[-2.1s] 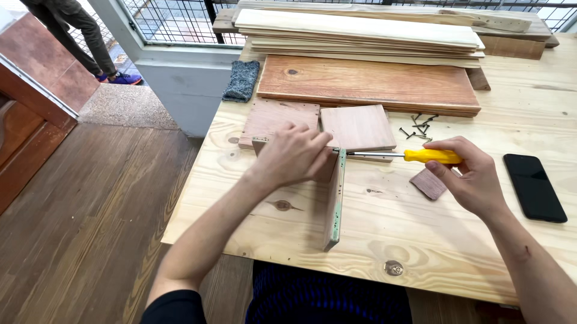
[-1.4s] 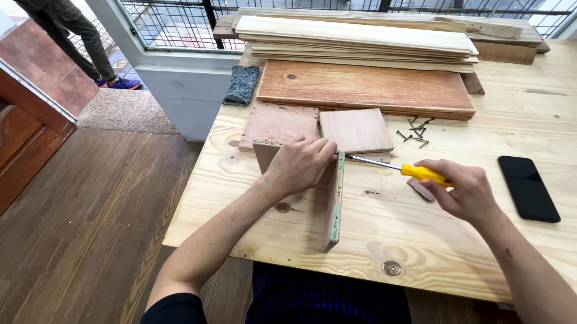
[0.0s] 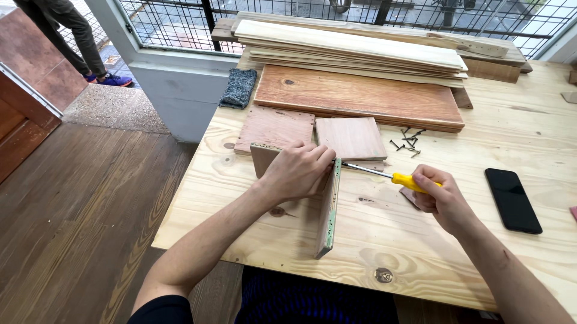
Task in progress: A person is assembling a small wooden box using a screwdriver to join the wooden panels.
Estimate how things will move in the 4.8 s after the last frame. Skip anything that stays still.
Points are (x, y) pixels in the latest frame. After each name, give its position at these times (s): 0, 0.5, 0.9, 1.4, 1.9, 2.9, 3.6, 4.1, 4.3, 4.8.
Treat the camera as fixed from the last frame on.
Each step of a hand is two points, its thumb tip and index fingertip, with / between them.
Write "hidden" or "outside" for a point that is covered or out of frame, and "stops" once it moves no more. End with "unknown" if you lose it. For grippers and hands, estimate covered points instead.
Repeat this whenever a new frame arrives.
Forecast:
yellow-handled screwdriver: (398, 178) (446, 150) (421, 164) (416, 167) stops
L-shaped joined wooden panels: (328, 191) (330, 189) (333, 191) (357, 210) (314, 171) (314, 168) (319, 171) (322, 168) (330, 166) (309, 166)
square plywood panel: (351, 139) (351, 139) (351, 139) (351, 139) (351, 139) (409, 120) (465, 85) (447, 93) (438, 96) (336, 161)
left hand: (320, 167)/(322, 165) (330, 168)/(316, 157) (333, 177)/(319, 167) (345, 184)/(355, 169) (305, 155)/(304, 140) (309, 153)/(304, 138) (275, 148)/(276, 136) (285, 149)/(287, 147) (293, 146)/(294, 142) (286, 172)/(319, 128)
right hand: (414, 176)/(419, 187) (453, 153)/(456, 155) (423, 173)/(434, 170) (380, 196)/(379, 182) (369, 172)/(373, 153) (394, 135)/(383, 107) (397, 145)/(395, 98) (374, 155)/(379, 86) (359, 149)/(373, 67) (312, 231)/(345, 119)

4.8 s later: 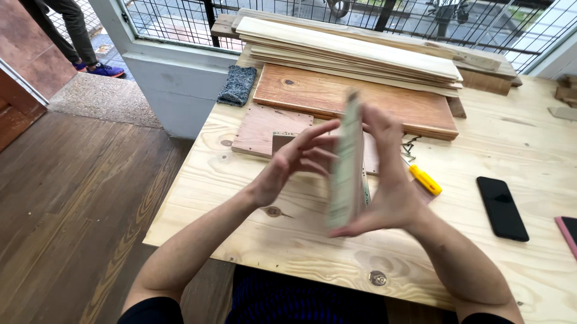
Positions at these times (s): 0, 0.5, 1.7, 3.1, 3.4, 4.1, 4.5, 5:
L-shaped joined wooden panels: (317, 167) (317, 167) (352, 185) (361, 200) stops
square plywood panel: (347, 164) (293, 194) (308, 168) (297, 181) (297, 186) (300, 187) stops
left hand: (292, 173)/(325, 130) (290, 174)/(306, 154) (298, 176)/(295, 160) (316, 214)/(333, 196) (310, 232)/(326, 197) (305, 232)/(317, 197) (310, 235)/(322, 192) (310, 234)/(324, 191)
right hand: (317, 233)/(356, 123) (359, 164)/(347, 143) (372, 161)/(369, 158) (425, 130)/(421, 123) (410, 169)/(417, 163) (426, 188)/(421, 181) (403, 155)/(398, 150) (397, 176)/(397, 172)

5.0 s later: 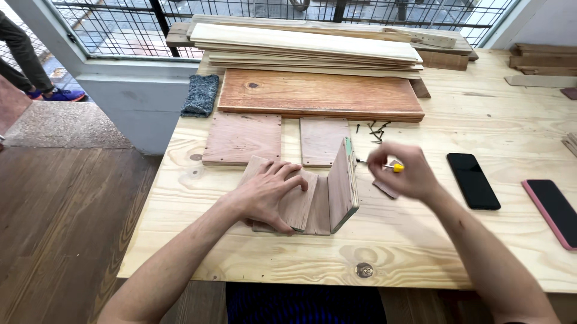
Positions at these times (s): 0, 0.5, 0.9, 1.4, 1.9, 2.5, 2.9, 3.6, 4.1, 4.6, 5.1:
square plywood panel: (277, 192) (279, 192) (280, 192) (281, 192) (285, 192) (302, 180) (308, 177) stops
black screw: (362, 162) (362, 202) (362, 203) (362, 204) (366, 204) (366, 204) (366, 204) (366, 204) (361, 211) stops
left hand: (290, 238)/(299, 192) (291, 239)/(300, 192) (293, 239)/(301, 191) (293, 239)/(301, 191) (295, 239)/(308, 184) (312, 227)/(312, 162) (325, 221)/(323, 156) (327, 228)/(328, 160) stops
right hand: (368, 166)/(368, 162) (364, 203)/(363, 203) (369, 201)/(369, 193) (374, 201)/(364, 199) (390, 177)/(378, 176) (356, 212)/(356, 179) (347, 226)/(353, 150) (355, 225)/(351, 155) (357, 211)/(350, 205) (361, 210)/(352, 212) (362, 208)/(353, 213)

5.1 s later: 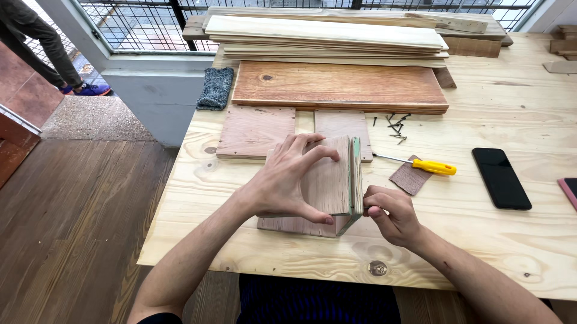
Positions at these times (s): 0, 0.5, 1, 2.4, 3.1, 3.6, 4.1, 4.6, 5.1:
square plywood panel: (316, 176) (317, 174) (318, 174) (312, 175) (293, 167) (308, 171) (298, 172) (288, 173) (288, 162)
black screw: (374, 121) (374, 121) (374, 121) (370, 136) (362, 177) stops
left hand: (332, 230)/(338, 159) (331, 229)/(339, 157) (332, 228)/(340, 158) (326, 228)/(331, 160) (306, 225)/(323, 155) (315, 218)/(317, 154) (320, 208)/(315, 163) (306, 202)/(327, 173) (293, 167)/(292, 170)
right hand: (372, 206)/(362, 211) (371, 205)/(364, 215) (371, 206)/(364, 212) (371, 137)/(370, 135) (363, 178)/(366, 169) (368, 179)/(362, 169) (362, 178)/(359, 177) (366, 178)/(357, 181) (384, 173)/(371, 165)

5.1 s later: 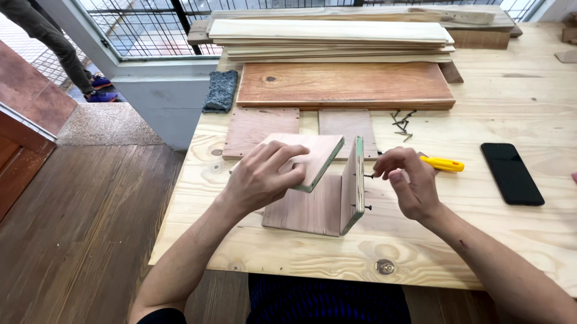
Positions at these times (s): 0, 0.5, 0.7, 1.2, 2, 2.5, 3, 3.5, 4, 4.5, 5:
square plywood panel: (293, 162) (299, 163) (296, 173) (300, 167) (307, 171) stops
left hand: (298, 167)/(297, 170) (314, 187)/(312, 164) (299, 224)/(321, 163) (303, 219)/(321, 159) (318, 227)/(329, 165) (318, 227)/(328, 164) (317, 228)/(328, 165) (318, 228)/(328, 165) (319, 227)/(329, 165) stops
right hand: (390, 171)/(377, 163) (344, 148)/(334, 145) (347, 159)/(334, 156) (372, 179)/(370, 172) (369, 179)/(367, 176) (369, 180)/(363, 175) (374, 180)/(367, 172) (371, 179)/(364, 179) (370, 178)/(362, 174) (370, 177)/(361, 175) (378, 205)/(370, 198)

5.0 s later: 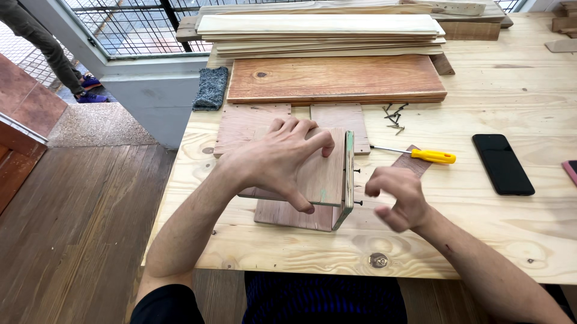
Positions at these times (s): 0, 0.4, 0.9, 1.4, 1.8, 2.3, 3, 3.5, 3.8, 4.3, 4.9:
yellow-handled screwdriver: (416, 154) (416, 154) (416, 154) (416, 154) (416, 154) (416, 154) (416, 154) (416, 154) (416, 154) (422, 140) (437, 162)
left hand: (309, 221)/(323, 157) (307, 220)/(322, 157) (307, 221)/(322, 158) (308, 221)/(322, 158) (310, 221)/(325, 157) (310, 223)/(330, 154) (310, 222)/(331, 153) (311, 224)/(332, 153) (309, 219)/(331, 154) (315, 217)/(359, 154) (316, 218)/(358, 156)
right hand: (369, 198)/(362, 192) (356, 201)/(355, 198) (360, 204)/(352, 198) (359, 204)/(355, 204) (360, 203)/(353, 202) (367, 191)/(359, 189) (359, 201)/(354, 202) (358, 203)/(354, 201) (390, 168)/(389, 159) (437, 147)/(429, 137) (458, 162)/(458, 151)

